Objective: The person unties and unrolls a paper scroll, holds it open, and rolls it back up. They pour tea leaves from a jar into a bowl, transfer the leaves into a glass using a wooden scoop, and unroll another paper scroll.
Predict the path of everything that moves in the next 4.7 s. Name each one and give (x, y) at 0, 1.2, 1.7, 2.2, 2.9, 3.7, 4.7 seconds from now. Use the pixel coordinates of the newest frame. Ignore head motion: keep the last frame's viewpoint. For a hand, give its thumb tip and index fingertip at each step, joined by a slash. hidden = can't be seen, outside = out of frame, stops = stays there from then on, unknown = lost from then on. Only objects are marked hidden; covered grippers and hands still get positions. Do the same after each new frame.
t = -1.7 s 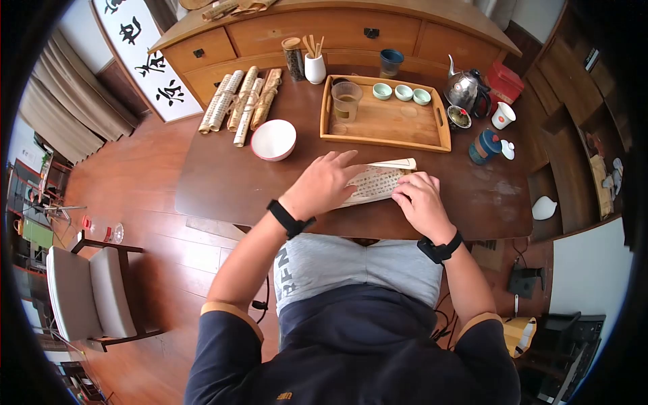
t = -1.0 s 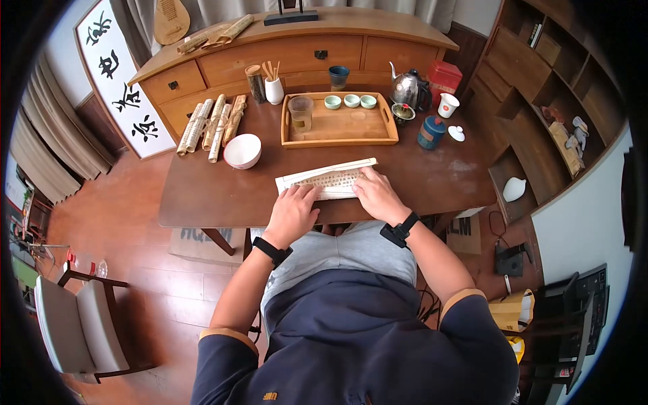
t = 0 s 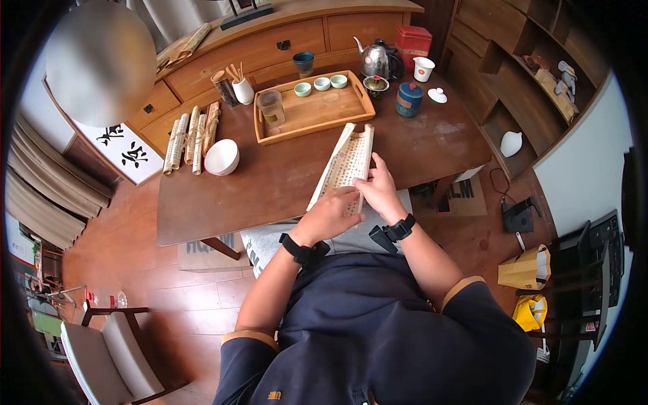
calligraphy paper scroll: (344, 170) (198, 220) (183, 211) (173, 211) (176, 199) (183, 193) (181, 200)
left hand: (360, 217)/(360, 196) (196, 244)/(184, 223) (184, 219)/(170, 204) (188, 224)/(172, 214) (184, 223)/(168, 207) (188, 218)/(172, 208) (215, 178)/(212, 177)
right hand: (354, 176)/(369, 156) (244, 219)/(245, 200) (259, 215)/(259, 208) (263, 215)/(263, 209) (268, 213)/(266, 208) (304, 194)/(299, 193) (364, 166)/(355, 167)

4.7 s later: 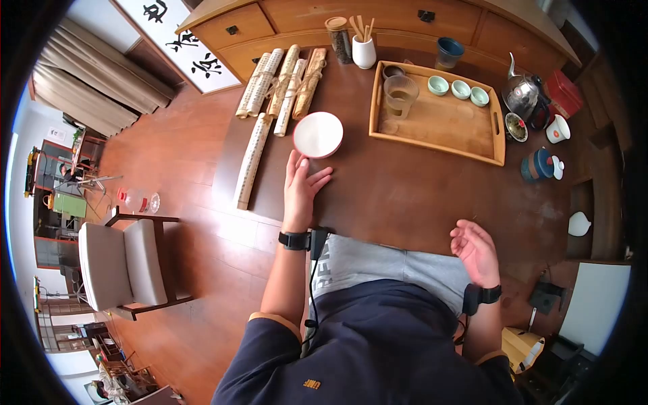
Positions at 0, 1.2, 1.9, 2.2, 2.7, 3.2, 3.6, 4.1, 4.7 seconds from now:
white bowl with red rim: (318, 135) (354, 170) (364, 178) (373, 184) (434, 202) stops
glass jar of tea leaves: (340, 44) (340, 44) (333, 42) (312, 32) (432, 126) (425, 158) (419, 166) (408, 167) (384, 176)
round wooden jar lid: (336, 23) (336, 23) (331, 24) (319, 5) (465, 103) (440, 151) (435, 158) (465, 142) (483, 187)
left hand: (304, 162)/(297, 151) (337, 183)/(335, 159) (345, 189)/(341, 163) (353, 193)/(352, 168) (412, 210)/(406, 180) (434, 181)/(421, 120) (423, 183)/(421, 144) (416, 182)/(410, 145) (401, 183)/(386, 150)
right hand: (470, 228)/(461, 223) (342, 4)/(350, 4) (334, 38)/(335, 26) (320, 25)/(316, 5) (461, 132)/(439, 85) (432, 176)/(423, 127) (432, 176)/(426, 136) (461, 154)/(455, 118) (478, 194)/(489, 179)

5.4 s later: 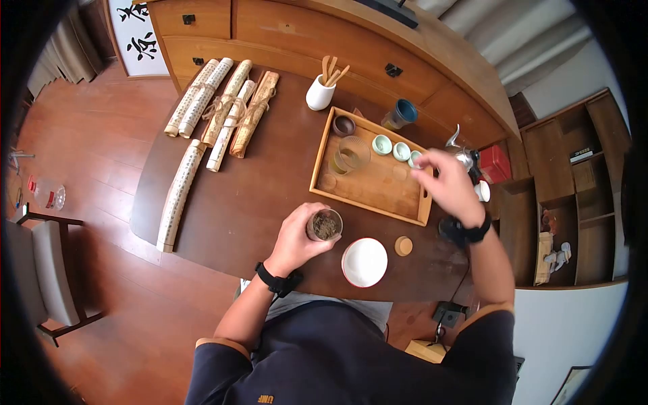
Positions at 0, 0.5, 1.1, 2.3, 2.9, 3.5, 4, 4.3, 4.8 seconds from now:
glass jar of tea leaves: (323, 226) (329, 227) (329, 227) (318, 225) (322, 237) (325, 237) (332, 244) stops
wooden tea scoop: hidden (329, 78) (337, 70) (408, 277) (405, 283) (398, 290) (404, 288) (402, 289) (397, 286)
left hand: (336, 238)/(326, 210) (334, 239)/(330, 213) (333, 240)/(331, 214) (335, 235)/(328, 215) (340, 249)/(334, 227) (341, 253)/(322, 226) (347, 256)/(332, 232) (347, 259)/(336, 236) (347, 259)/(336, 237)
right hand: (415, 172)/(418, 167) (336, 78)/(343, 68) (355, 59)/(359, 58) (432, 284)/(429, 281) (428, 298)/(426, 292) (423, 302)/(421, 297) (426, 300)/(425, 295) (425, 301)/(423, 295) (419, 298)/(417, 293)

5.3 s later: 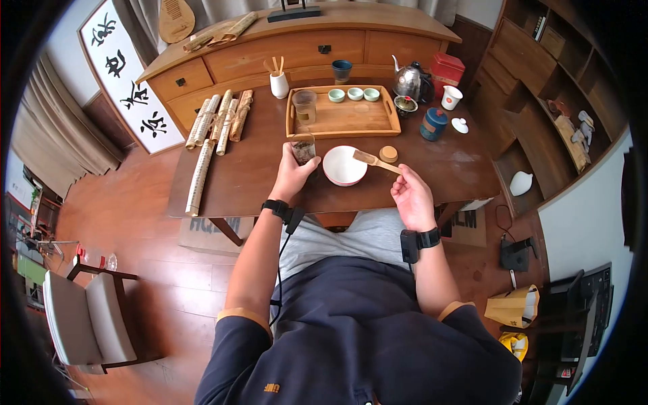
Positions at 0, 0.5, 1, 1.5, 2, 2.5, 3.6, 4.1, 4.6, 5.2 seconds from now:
wooden tea scoop: (378, 162) (368, 163) (368, 152) (364, 160) (365, 160) (365, 162) (386, 170) hidden hidden hidden
left hand: (318, 157)/(303, 147) (318, 159)/(306, 144) (323, 160)/(308, 146) (322, 162)/(309, 151) (321, 161)/(310, 153) (322, 160)/(303, 151) (267, 173)/(268, 166) (261, 242)/(270, 246) (268, 244)/(279, 250) (272, 246)/(279, 250)
right hand: (406, 170)/(400, 166) (397, 167)/(391, 165) (394, 156)/(389, 158) (392, 161)/(387, 160) (394, 160)/(388, 160) (395, 160)/(387, 161) (417, 162)/(409, 171) (416, 239)/(421, 249) (406, 258)/(398, 258) (417, 261)/(414, 262)

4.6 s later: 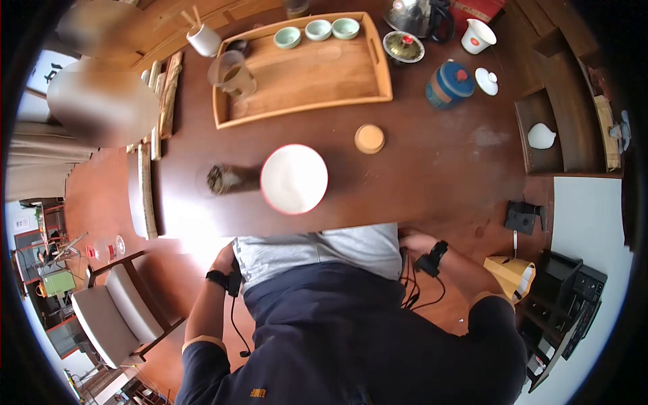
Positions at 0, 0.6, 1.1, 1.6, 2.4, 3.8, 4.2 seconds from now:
left hand: (238, 235)/(251, 236) (241, 239)/(250, 239) (244, 248)/(250, 244) (241, 239)/(249, 241) (240, 246)/(246, 249) (229, 232)/(238, 232) (232, 260)/(245, 256)
right hand: (393, 244)/(385, 238) (405, 249)/(403, 246) (419, 256)/(422, 256) (414, 254)/(411, 250) (405, 246)/(399, 242) (408, 238)/(404, 231) (411, 178)/(393, 170)

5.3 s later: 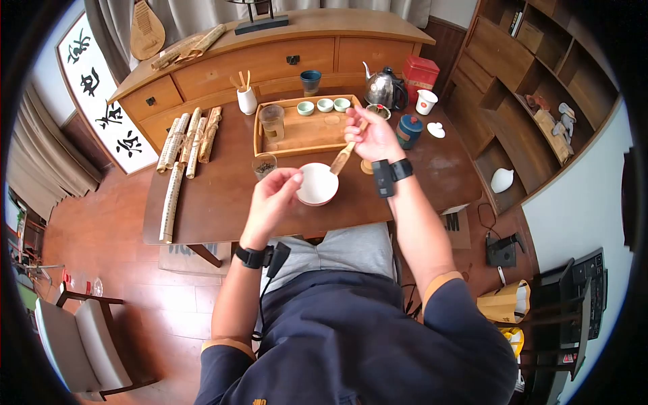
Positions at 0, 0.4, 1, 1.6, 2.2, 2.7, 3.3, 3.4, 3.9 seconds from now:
glass jar of tea leaves: (266, 170) (266, 170) (266, 170) (268, 175) (265, 175) (266, 175) (276, 171) (277, 170) (284, 172)
wooden tea scoop: (347, 151) (337, 160) (352, 153) (350, 142) (361, 140) (348, 149) (336, 145) (337, 147) (342, 159)
left hand: (298, 177)/(300, 176) (331, 174)/(326, 174) (285, 186)/(287, 189) (277, 190)/(257, 173) (285, 191)/(266, 178) (283, 185)/(265, 164) (281, 187)/(271, 163) (282, 186)/(272, 162) (279, 185)/(279, 160)
right hand: (359, 107)/(350, 112) (352, 118)/(343, 124) (372, 145)/(364, 148) (367, 145)/(361, 144) (379, 142)/(375, 141) (373, 146)/(362, 147) (365, 131)/(353, 134) (366, 132)/(354, 136) (366, 149)/(355, 154)

